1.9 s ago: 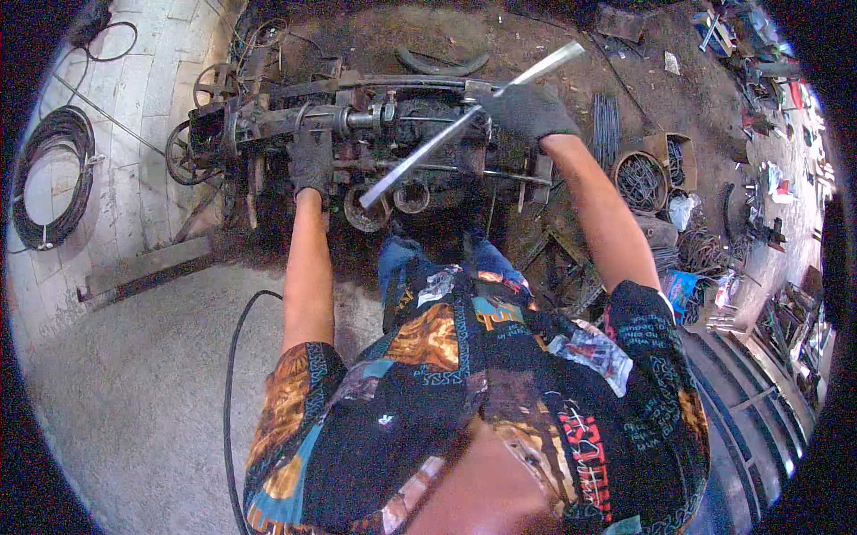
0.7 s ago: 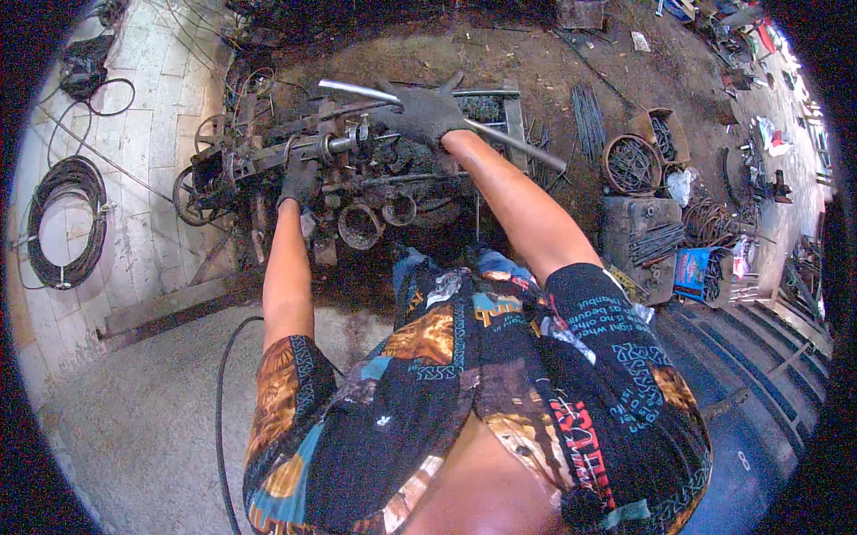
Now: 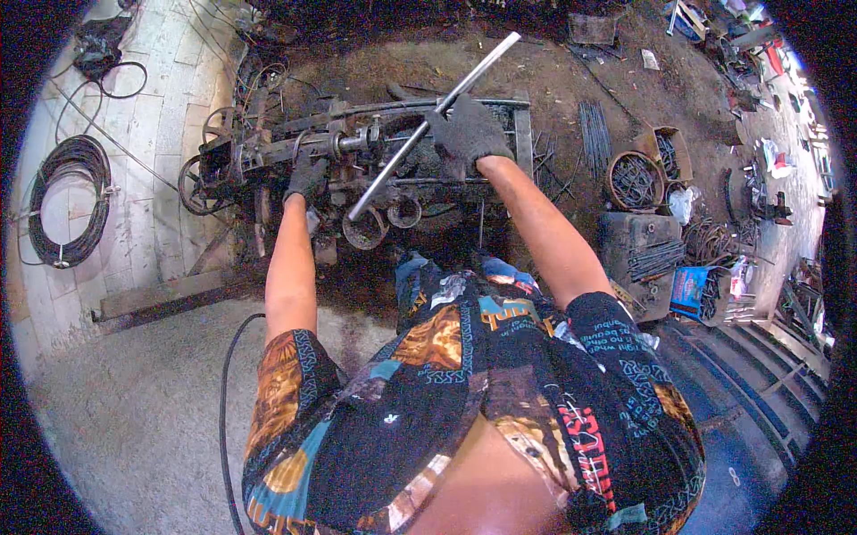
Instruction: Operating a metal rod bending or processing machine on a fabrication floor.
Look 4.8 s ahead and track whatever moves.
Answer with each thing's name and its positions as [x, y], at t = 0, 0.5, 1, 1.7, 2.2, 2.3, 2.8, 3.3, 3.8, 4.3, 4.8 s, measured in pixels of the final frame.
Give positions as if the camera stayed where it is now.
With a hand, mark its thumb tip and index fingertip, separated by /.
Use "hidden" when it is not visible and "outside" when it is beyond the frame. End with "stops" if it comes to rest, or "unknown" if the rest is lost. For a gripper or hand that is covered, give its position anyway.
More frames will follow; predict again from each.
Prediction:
long silver handle bar: [435, 118] [458, 131] [458, 131] [458, 131] [465, 138] [465, 137] [456, 139] [450, 126] [412, 125] [353, 139] [389, 128]
short steel rod: [415, 133] [415, 133] [402, 144] [555, 194] [547, 179] [547, 168] hidden hidden hidden hidden hidden
left hand: [326, 167]/[308, 147] [322, 162]/[311, 152] [338, 181]/[329, 167] [383, 126]/[377, 105] [444, 107]/[417, 78] [445, 108]/[418, 78] [443, 105]/[418, 74] [438, 88]/[433, 76] [409, 79]/[405, 71] [334, 107]/[335, 91] [366, 91]/[343, 85]
right hand: [432, 125]/[452, 115] [483, 117]/[486, 112] [471, 131]/[464, 136] [556, 217]/[557, 216] [538, 189]/[543, 189] [539, 175]/[546, 174] [524, 261]/[531, 254] [554, 308]/[550, 309] [590, 286]/[587, 289] [617, 267]/[616, 267] [622, 241]/[622, 247]

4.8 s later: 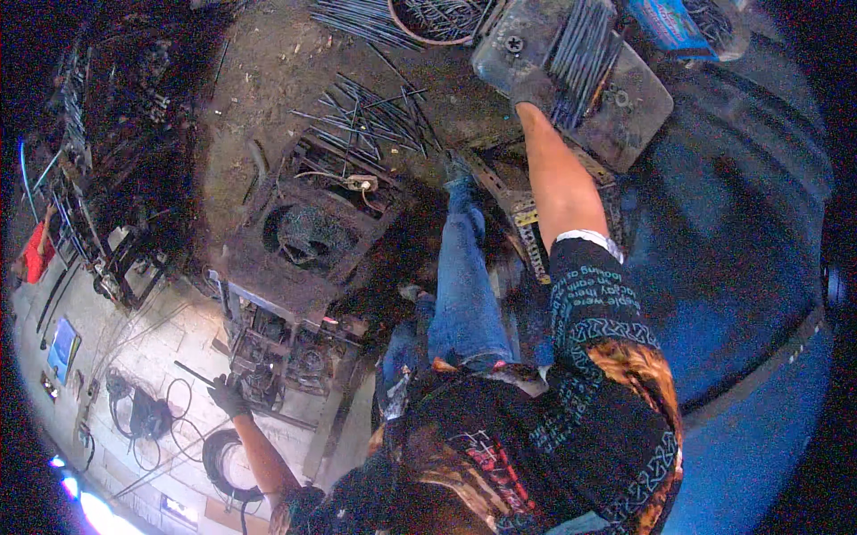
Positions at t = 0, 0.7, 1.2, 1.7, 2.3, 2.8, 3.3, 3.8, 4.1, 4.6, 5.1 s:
long silver handle bar: [241, 397] [250, 392] [242, 430] [239, 445] [239, 445] [239, 445] [239, 445] [239, 445] [239, 445] [239, 445] [216, 369]
short steel rod: hidden [473, 77] [306, 253] [275, 301] [265, 280] [262, 308] [256, 335] [261, 319] [253, 347] stops
left hand: [218, 377]/[214, 378] [227, 357]/[211, 355] [234, 356]/[229, 351] [261, 385]/[257, 382] [287, 387]/[278, 379] [309, 402]/[301, 397] [329, 405]/[328, 401] [339, 408]/[338, 404] [329, 408]/[329, 402] [267, 390]/[266, 391] [259, 370]/[250, 369]
right hand: [515, 74]/[527, 75] [491, 141]/[488, 141] [353, 285]/[354, 266] [287, 316]/[287, 296] [267, 293]/[257, 284] [264, 314]/[254, 305] [251, 346]/[228, 336] [248, 314]/[229, 312] [259, 351]/[223, 335] [289, 397]/[283, 389] [220, 349]/[212, 333]

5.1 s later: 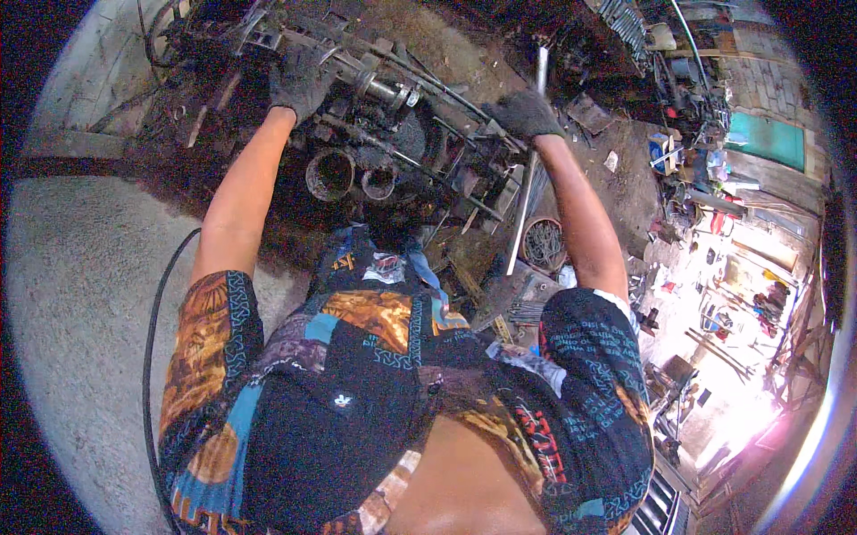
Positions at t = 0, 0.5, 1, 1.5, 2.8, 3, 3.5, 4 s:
long silver handle bar: [533, 154] [503, 167] [504, 150] [518, 135] [490, 132] [488, 135] [501, 133] [529, 144]
left hand: [332, 69]/[321, 46] [335, 67]/[327, 43] [328, 64]/[323, 41] [330, 62]/[324, 38] [344, 55]/[335, 38] [414, 82]/[410, 60] [427, 54]/[423, 50] [441, 73]/[454, 49]
right hand: [489, 111]/[496, 106] [485, 165]/[515, 144] [521, 149]/[531, 149] [442, 123]/[457, 97] [545, 189]/[556, 191] [543, 181]/[552, 186] [518, 206]/[523, 210] [525, 226]/[534, 230]

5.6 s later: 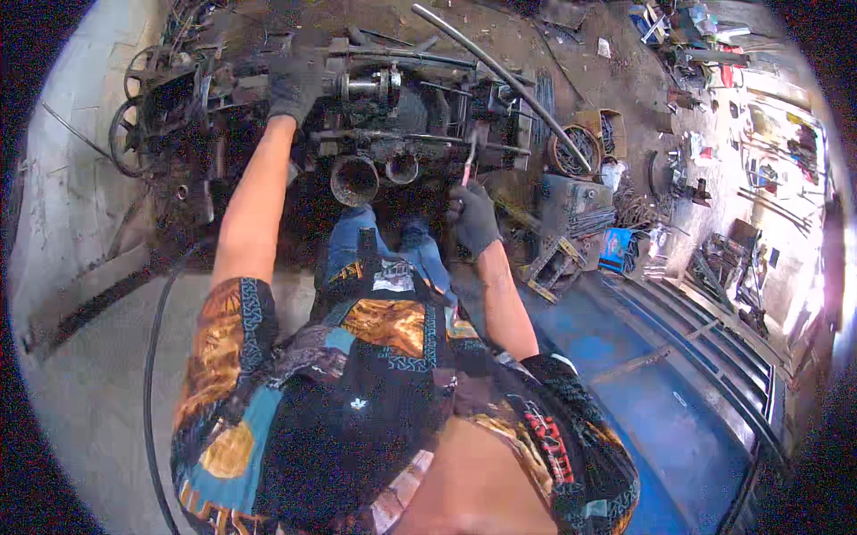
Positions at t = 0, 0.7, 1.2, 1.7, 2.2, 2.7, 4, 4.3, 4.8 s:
small pink-handled brush: [469, 166] [426, 132] [439, 142] [442, 147] [447, 144] [452, 147] [465, 127] [462, 134] [459, 140]
left hand: [317, 64]/[308, 53] [337, 75]/[332, 64] [342, 75]/[335, 66] [347, 80]/[339, 75] [346, 80]/[336, 73] stops
right hand: [463, 185]/[462, 187] [417, 151]/[421, 157] [430, 156]/[429, 169] [436, 164]/[436, 173] [439, 158]/[441, 168] [446, 160]/[446, 169] [461, 144]/[461, 152] [459, 151]/[457, 165] [447, 152]/[446, 162]

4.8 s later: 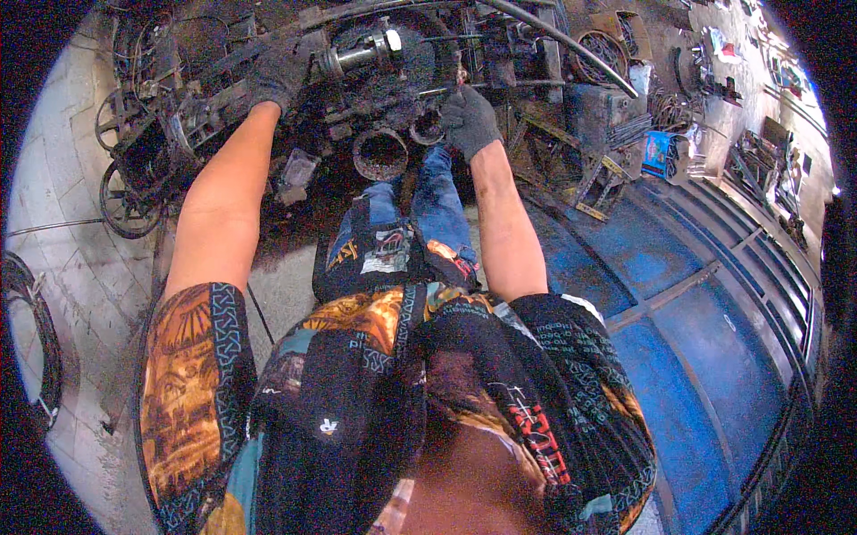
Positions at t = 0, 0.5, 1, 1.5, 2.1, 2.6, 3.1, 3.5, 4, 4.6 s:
small pink-handled brush: [461, 72] [432, 75] [460, 56] [460, 77] [415, 72] [457, 58] [459, 62] [521, 122] [517, 85] hidden
left hand: [307, 46]/[296, 38] [307, 45]/[296, 36] [308, 45]/[296, 35] [307, 47]/[296, 32] [308, 46]/[296, 32] [309, 46]/[296, 32] [304, 47]/[295, 34] [301, 44]/[294, 31] [288, 46]/[280, 32] [284, 45]/[279, 26]
right hand: [451, 87]/[452, 99] [431, 75]/[418, 77] [462, 69]/[466, 76] [460, 97]/[464, 96] [415, 92]/[420, 86] [456, 79]/[462, 69] [461, 90]/[463, 82] [516, 135]/[520, 135] [514, 97]/[514, 98] [491, 139]/[497, 136]

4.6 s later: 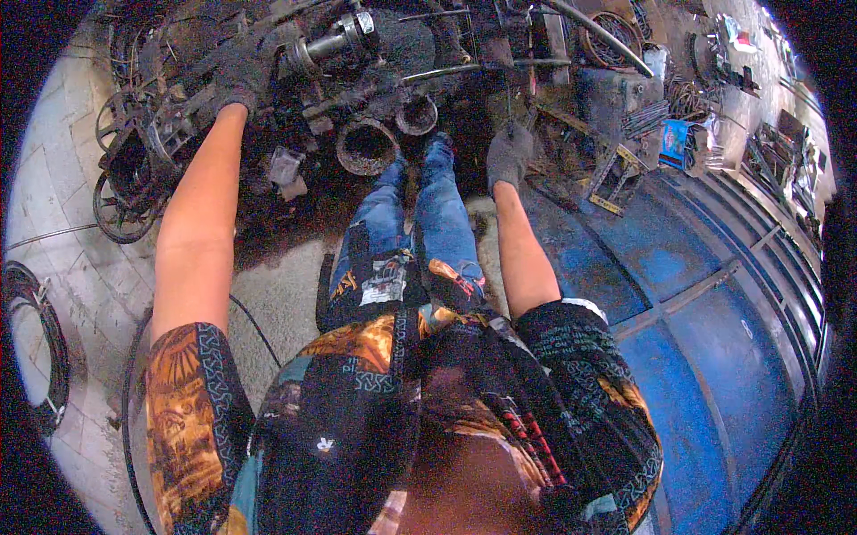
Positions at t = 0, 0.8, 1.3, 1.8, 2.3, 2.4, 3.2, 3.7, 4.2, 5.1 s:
thin metal lever rod: [510, 110] [510, 110] [510, 110] [510, 110] [458, 72] [467, 75] [414, 67] [140, 177] [141, 149] [146, 143]
left hand: [273, 40]/[267, 20] [272, 34]/[260, 21] [271, 43]/[259, 34] [188, 72]/[180, 62] [223, 111]/[203, 100] [229, 110]/[206, 98] [146, 140]/[131, 134] [100, 165]/[97, 160] [116, 152]/[108, 145] [117, 169]/[117, 165]
right hand: [503, 131]/[509, 127] [487, 160]/[491, 155] [513, 181]/[515, 179] [497, 125]/[497, 122] [443, 76]/[455, 66] [457, 81]/[466, 71] [431, 137]/[433, 123] [186, 170]/[181, 141] [165, 148]/[174, 135] [170, 142]/[180, 127]

